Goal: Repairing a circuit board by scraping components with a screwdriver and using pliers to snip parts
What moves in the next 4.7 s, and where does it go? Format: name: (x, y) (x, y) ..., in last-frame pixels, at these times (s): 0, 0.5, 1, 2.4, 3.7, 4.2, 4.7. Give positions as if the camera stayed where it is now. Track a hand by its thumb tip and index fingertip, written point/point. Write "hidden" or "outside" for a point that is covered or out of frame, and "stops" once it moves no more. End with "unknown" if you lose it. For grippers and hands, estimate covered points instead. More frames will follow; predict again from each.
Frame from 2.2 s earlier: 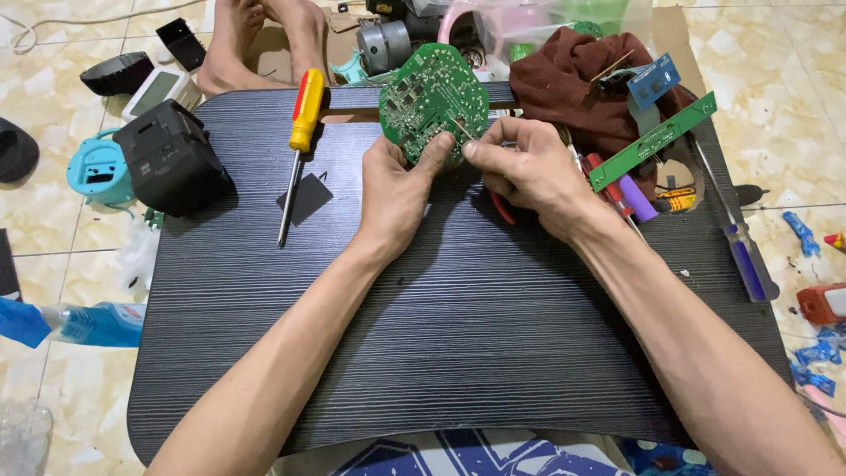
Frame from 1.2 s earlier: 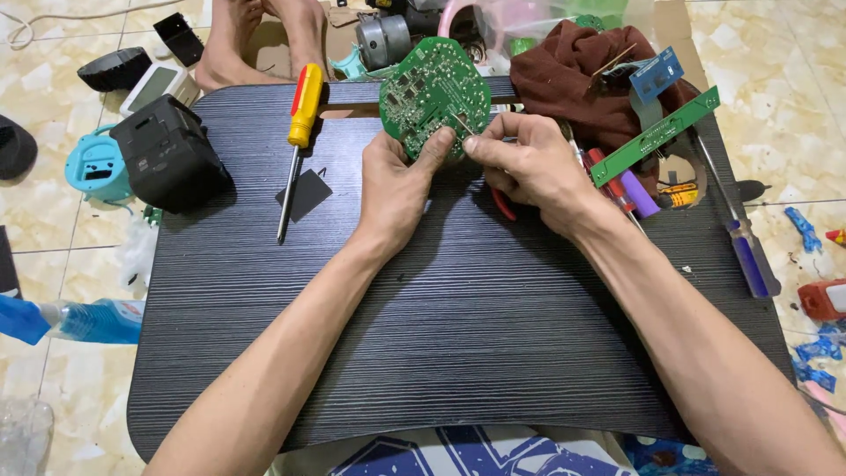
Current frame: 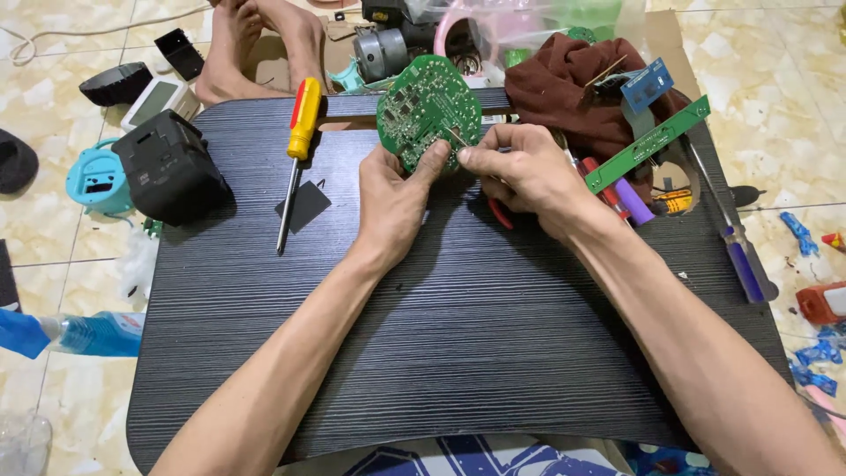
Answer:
round green circuit board: (428, 115) (427, 120) (429, 120) (436, 115) (435, 119) (433, 110) (465, 145)
metal tweezers: (461, 143) (460, 144) (461, 144) (466, 140) (458, 144) (458, 140) (538, 145)
left hand: (447, 148)/(440, 138) (447, 147)/(439, 136) (449, 148)/(442, 139) (446, 150)/(428, 119) (437, 156)/(430, 124) (440, 148)/(430, 119) (435, 168)/(447, 138)
right hand: (466, 156)/(477, 167) (454, 156)/(478, 169) (456, 157)/(477, 171) (465, 156)/(478, 160) (455, 158)/(467, 164) (447, 146)/(463, 162) (521, 120)/(512, 114)

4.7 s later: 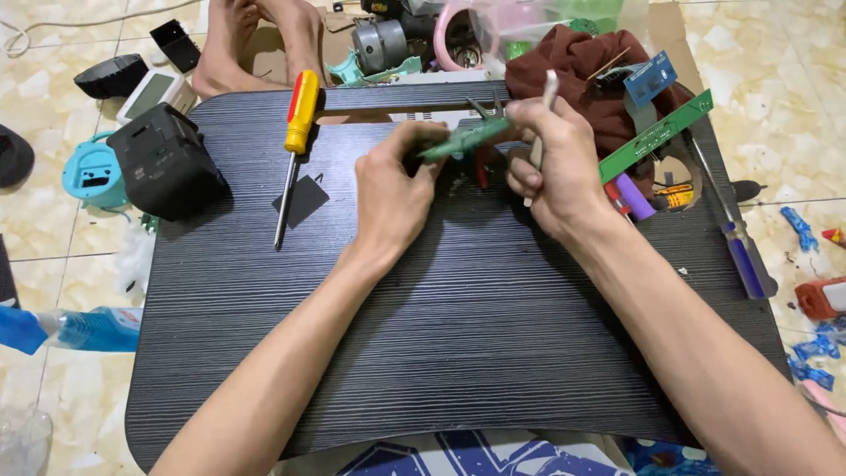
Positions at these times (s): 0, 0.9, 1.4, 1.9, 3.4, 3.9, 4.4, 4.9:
round green circuit board: (465, 138) (439, 147) (447, 149) (448, 154) (394, 129) (418, 139) (444, 139) (439, 125)
metal tweezers: (539, 138) (482, 131) (472, 143) (474, 138) (468, 154) (507, 150) (509, 120) (511, 119)
left hand: (436, 162)/(447, 131) (442, 144)/(418, 92) (454, 160)/(423, 100) (459, 163)/(426, 103) (391, 136)/(352, 94) (414, 139)/(382, 107) (446, 158)/(463, 143) (427, 122)/(392, 90)
right hand: (522, 112)/(514, 106) (491, 139)/(482, 123) (477, 150)/(477, 141) (481, 139)/(479, 138) (468, 159)/(467, 147) (509, 153)/(518, 148) (483, 107)/(483, 126) (489, 131)/(483, 131)

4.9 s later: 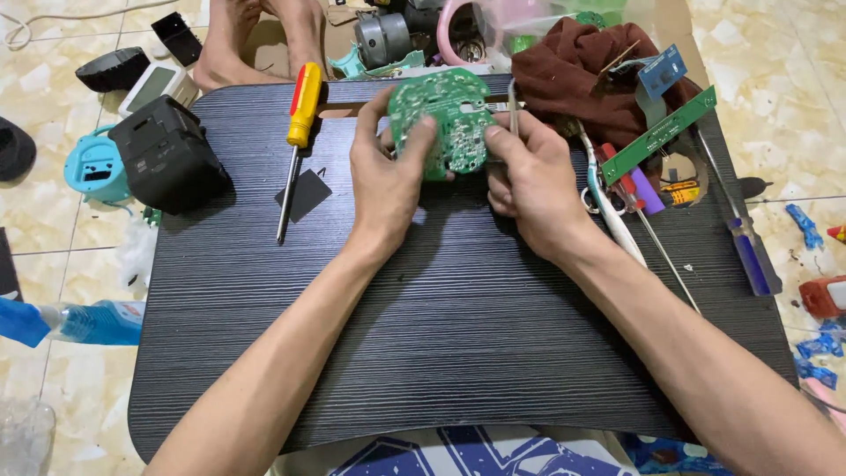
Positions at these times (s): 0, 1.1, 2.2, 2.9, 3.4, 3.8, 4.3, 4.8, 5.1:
round green circuit board: (440, 123) (425, 112) (431, 116) (428, 112) stops
metal tweezers: (513, 116) (478, 141) (476, 143) (472, 140) (469, 139) (468, 139) (467, 167) stops
left hand: (428, 120)/(394, 88) (430, 106)/(417, 101) (462, 140)/(455, 131) (457, 138)/(451, 128) (451, 136)/(448, 129) (451, 132)/(445, 124) stops
right hand: (491, 128)/(484, 129) (474, 154)/(479, 156) (472, 155)/(479, 161) (464, 146)/(478, 163) (462, 143)/(480, 162) (461, 141)/(479, 162) stops

